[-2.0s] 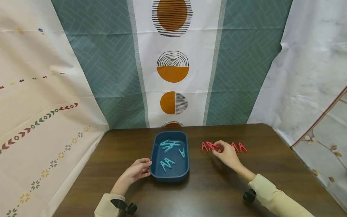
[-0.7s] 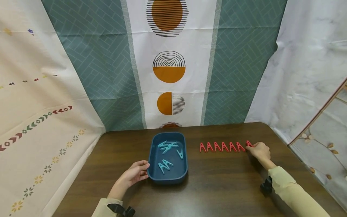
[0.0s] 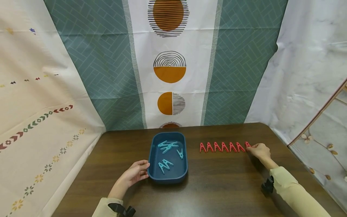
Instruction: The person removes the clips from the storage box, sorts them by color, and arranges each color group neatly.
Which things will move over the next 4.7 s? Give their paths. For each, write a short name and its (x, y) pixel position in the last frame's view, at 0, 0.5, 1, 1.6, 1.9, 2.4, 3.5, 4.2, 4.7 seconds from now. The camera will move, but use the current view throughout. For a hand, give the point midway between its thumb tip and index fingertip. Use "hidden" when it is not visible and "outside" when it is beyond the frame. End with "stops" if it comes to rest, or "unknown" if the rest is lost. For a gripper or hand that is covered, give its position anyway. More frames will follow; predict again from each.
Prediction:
right hand: (249, 151) (250, 148) (250, 145) (242, 143) (235, 141) (216, 143) (174, 158) (168, 166) (169, 162)

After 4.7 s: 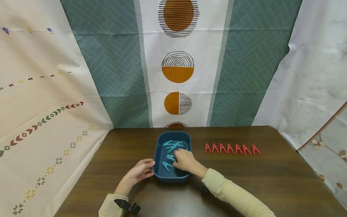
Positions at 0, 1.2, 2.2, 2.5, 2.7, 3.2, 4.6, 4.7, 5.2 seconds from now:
teal clothespin: (171, 158) (195, 145) (209, 159) stops
right hand: (174, 162) (194, 149) (208, 165) (207, 166) (208, 166) (205, 158) (169, 171) stops

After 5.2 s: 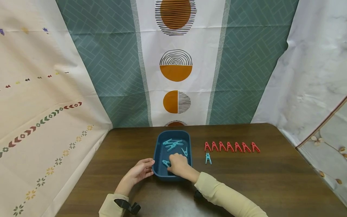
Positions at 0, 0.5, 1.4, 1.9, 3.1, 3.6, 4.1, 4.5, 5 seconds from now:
teal clothespin: (166, 163) (170, 156) (186, 145) (198, 146) (217, 156) stops
right hand: (168, 168) (171, 160) (186, 149) (198, 152) (216, 160) (213, 151) (197, 146) (188, 146) (178, 153)

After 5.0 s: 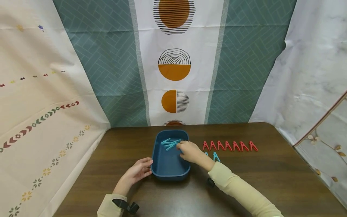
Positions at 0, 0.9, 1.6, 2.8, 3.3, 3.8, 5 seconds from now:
teal clothespin: (181, 153) (177, 154) (172, 149) (194, 146) (203, 150) (213, 152) (225, 155)
right hand: (177, 152) (176, 152) (172, 150) (195, 150) (203, 154) (213, 158) (223, 160)

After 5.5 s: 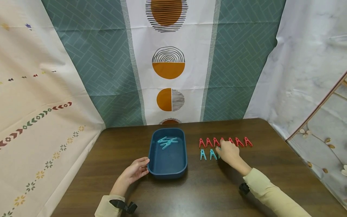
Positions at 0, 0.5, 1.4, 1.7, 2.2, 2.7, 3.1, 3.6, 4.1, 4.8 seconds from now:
right hand: (217, 148) (203, 147) (186, 141) (180, 141) (173, 142) (172, 142) (172, 142) (170, 145) (169, 141) (175, 140)

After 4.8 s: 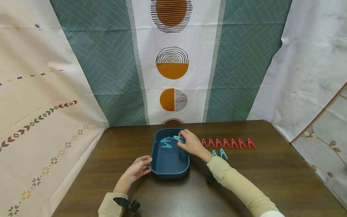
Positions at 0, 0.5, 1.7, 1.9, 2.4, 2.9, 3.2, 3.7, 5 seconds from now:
teal clothespin: (178, 139) (186, 137) (211, 142) (217, 142) (228, 145) (230, 149) (230, 151) stops
right hand: (177, 140) (185, 139) (210, 144) (215, 145) (226, 148) (229, 153) (230, 154) (229, 144) (182, 139)

